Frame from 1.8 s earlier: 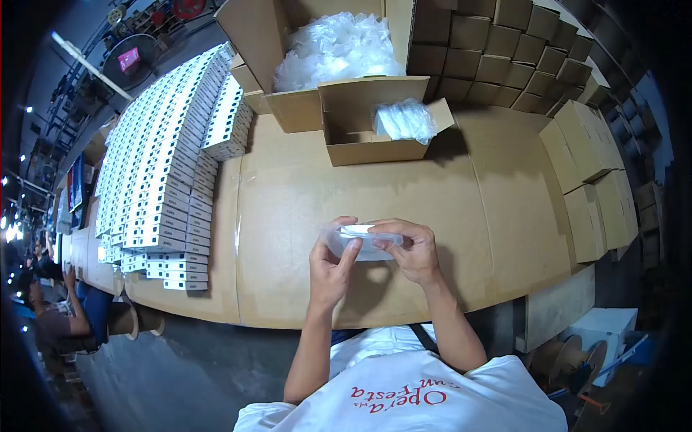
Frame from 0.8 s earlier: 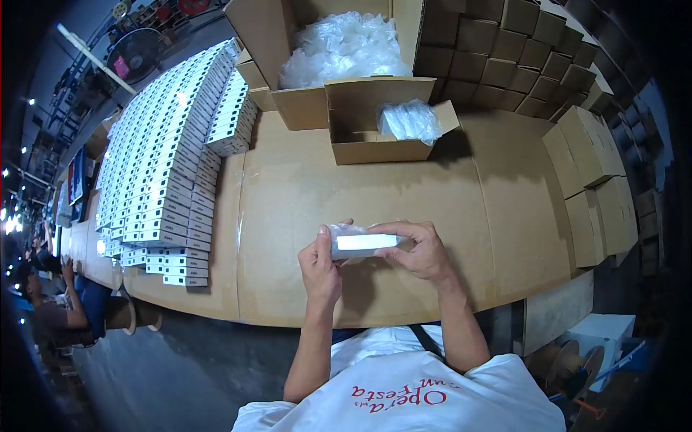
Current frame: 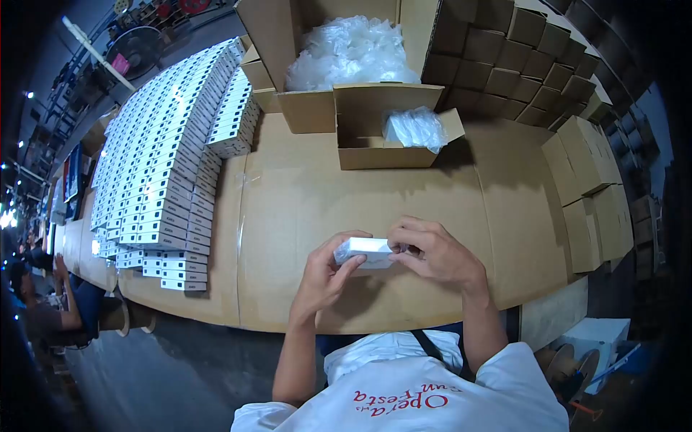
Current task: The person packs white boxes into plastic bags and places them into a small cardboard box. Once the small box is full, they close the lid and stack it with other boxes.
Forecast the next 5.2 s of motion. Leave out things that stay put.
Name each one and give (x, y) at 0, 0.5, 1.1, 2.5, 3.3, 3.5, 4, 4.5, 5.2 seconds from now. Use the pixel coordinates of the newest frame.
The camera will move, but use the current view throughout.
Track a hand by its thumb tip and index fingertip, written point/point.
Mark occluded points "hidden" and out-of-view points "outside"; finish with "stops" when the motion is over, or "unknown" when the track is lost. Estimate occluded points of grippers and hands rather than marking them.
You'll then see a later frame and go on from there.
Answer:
white box in clear plastic bag: (364, 253) (389, 114) (378, 121) (387, 130) stops
small white box with logo: hidden hidden (218, 146) (387, 180) (440, 145) (424, 121) (409, 201) (405, 244) (408, 241)
clear plastic bag: hidden hidden hidden hidden outside (323, 20) (359, 224) (366, 286) (391, 271)
left hand: (363, 256)/(366, 240) (240, 176)/(226, 151) (227, 162)/(217, 136) (337, 159)/(335, 138) outside (322, 16)/(309, 24) (271, 176)/(284, 177) (366, 287)/(371, 289) (381, 262)/(386, 254)
right hand: (395, 263)/(392, 249) (405, 143)/(414, 146) (391, 143)/(395, 143) (386, 176)/(377, 173) (441, 153)/(433, 137) (415, 126)/(417, 100) (417, 225)/(404, 231) (401, 281)/(397, 282) (401, 263)/(403, 257)

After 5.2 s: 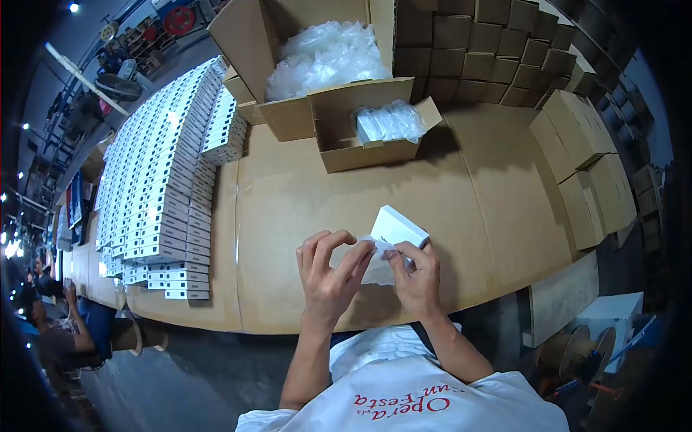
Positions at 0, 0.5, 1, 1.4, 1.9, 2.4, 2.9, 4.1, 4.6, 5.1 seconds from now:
small white box with logo: (398, 233) (387, 238) (402, 224) (401, 229) (403, 197) (355, 210) (342, 206) (344, 225) (340, 231) (355, 234)
clear plastic bag: (375, 261) (360, 257) (358, 225) (353, 236) (360, 256) (368, 255) (367, 256) (368, 270) (362, 275) (367, 265)
left hand: (364, 253)/(366, 243) (347, 226)/(344, 227) (368, 242)/(350, 218) (370, 257)/(346, 225) (364, 267)/(352, 244) (366, 265)/(356, 239) (368, 264)/(360, 248) (327, 242)/(342, 236) (323, 243)/(337, 236) (324, 236)/(329, 223)
right hand: (386, 253)/(389, 247) (381, 258)/(385, 252) (385, 246)/(392, 242) (383, 257)/(390, 252) (420, 208)/(439, 165) (381, 217)/(366, 211) (419, 189)/(348, 205) (382, 246)/(377, 227) (380, 244)/(378, 240) (386, 228)/(385, 227)

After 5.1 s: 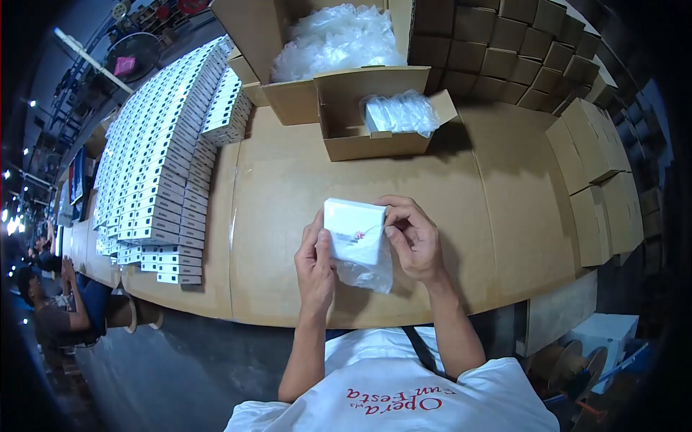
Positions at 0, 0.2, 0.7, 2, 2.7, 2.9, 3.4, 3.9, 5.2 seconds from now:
small white box with logo: (354, 231) (357, 225) (362, 230) (357, 248) (359, 247) (359, 247) (350, 240) (372, 107) (367, 127)
clear plastic bag: (363, 266) (361, 256) (363, 249) (357, 242) (354, 247) (353, 249) (346, 242) (371, 104) (367, 127)
left hand: (320, 230)/(328, 216) (323, 232)/(321, 218) (322, 235)/(326, 231) (323, 232)/(335, 237) (312, 232)/(313, 207) (352, 258)/(329, 208) (341, 249)/(334, 218) (229, 174)/(221, 162) (214, 150)/(213, 139)
right hand: (387, 228)/(386, 226) (391, 226)/(390, 224) (394, 227)/(394, 225) (391, 233)/(390, 228) (373, 252)/(369, 234) (376, 257)/(370, 237) (375, 248)/(367, 235) (375, 126)/(379, 119) (356, 157)/(358, 117)

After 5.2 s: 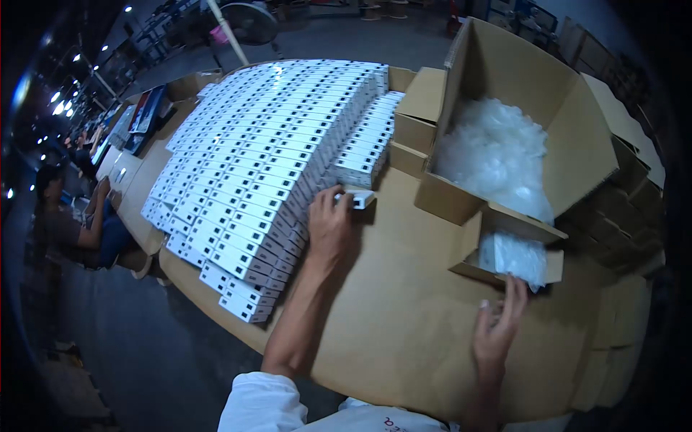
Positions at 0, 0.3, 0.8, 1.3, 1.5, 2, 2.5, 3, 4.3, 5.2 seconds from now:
small white box with logo: (355, 199) (446, 277) (544, 300) (588, 256) (587, 209) (551, 118) (565, 108) (548, 276) (489, 387) (475, 403)
clear plastic bag: hidden hidden hidden (502, 110) (510, 95) (518, 106) (535, 115) (503, 280) (448, 384) (442, 414)
left hand: (346, 207)/(348, 195) (421, 297)/(434, 292) (509, 150)/(511, 134) (502, 109)/(495, 108) (505, 83)/(495, 87) (507, 84)/(502, 96) (517, 99)/(520, 113) (492, 230)/(491, 231) (439, 391)/(441, 381) (438, 410)/(436, 407)
right hand: (488, 302)/(509, 273) (455, 317)/(462, 280) (524, 320)/(523, 311) (562, 285)/(566, 272) (566, 234)/(567, 220) (531, 122)/(531, 128) (551, 109)/(542, 120) (532, 288)/(524, 285) (469, 391)/(463, 387) (454, 407)/(458, 399)

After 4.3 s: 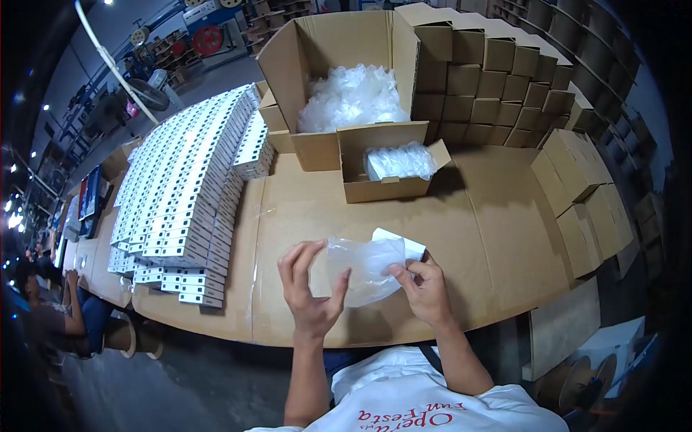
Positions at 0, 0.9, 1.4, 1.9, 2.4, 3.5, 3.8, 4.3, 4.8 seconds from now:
small white box with logo: (398, 248) (398, 272) (421, 249) (431, 213) (379, 206) (370, 231) (361, 228) (371, 238) (366, 241)
clear plastic bag: (364, 270) (377, 302) (380, 250) (375, 257) (379, 260) (378, 274) (368, 261) (366, 254) (364, 239)
left hand: (342, 265)/(324, 243) (360, 290)/(355, 287) (376, 258)/(339, 216) (379, 271)/(360, 246) (384, 267)/(367, 245) (356, 253)/(359, 244) (342, 244)/(349, 237) (338, 243)/(346, 230) (328, 233)/(339, 214)
right hand: (390, 269)/(387, 271) (390, 294)/(394, 288) (402, 266)/(407, 265) (441, 224)/(435, 206) (385, 211)/(403, 191) (374, 213)/(379, 202) (391, 235)/(389, 228) (395, 234)/(391, 228) (380, 250)/(385, 223)

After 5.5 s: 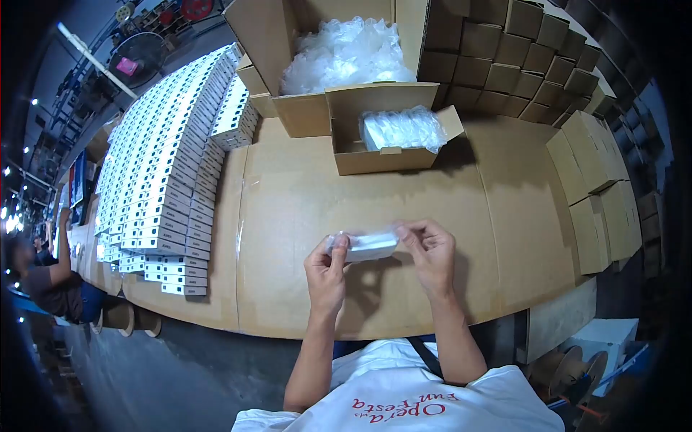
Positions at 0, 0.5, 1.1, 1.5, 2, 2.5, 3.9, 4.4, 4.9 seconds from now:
small white box with logo: (368, 246) (367, 251) (370, 252) (344, 212) (356, 119) (354, 127) (371, 111) (371, 111) hidden
clear plastic bag: (367, 243) (365, 246) (366, 254) (340, 211) (355, 116) (353, 125) (371, 111) (371, 111) hidden
small white box with logo: hidden hidden hidden hidden (217, 137) (220, 134) (482, 122) (414, 28) (398, 89)
clear plastic bag: hidden hidden hidden hidden hidden hidden hidden (327, 8) (353, 120)
left hand: (342, 238)/(353, 238) (328, 235)/(350, 234) (366, 261)/(367, 240) (327, 233)/(317, 197) (227, 157)/(214, 140) (228, 144)/(223, 123) (362, 37)/(348, 33) (341, 15)/(341, 16) (301, 129)/(292, 125)
right hand: (398, 234)/(394, 231) (387, 258)/(380, 240) (391, 256)/(386, 239) (386, 224)/(386, 213) (376, 143)/(379, 129) (368, 143)/(370, 138) (475, 150)/(470, 137) (406, 58)/(401, 44) (390, 123)/(392, 130)

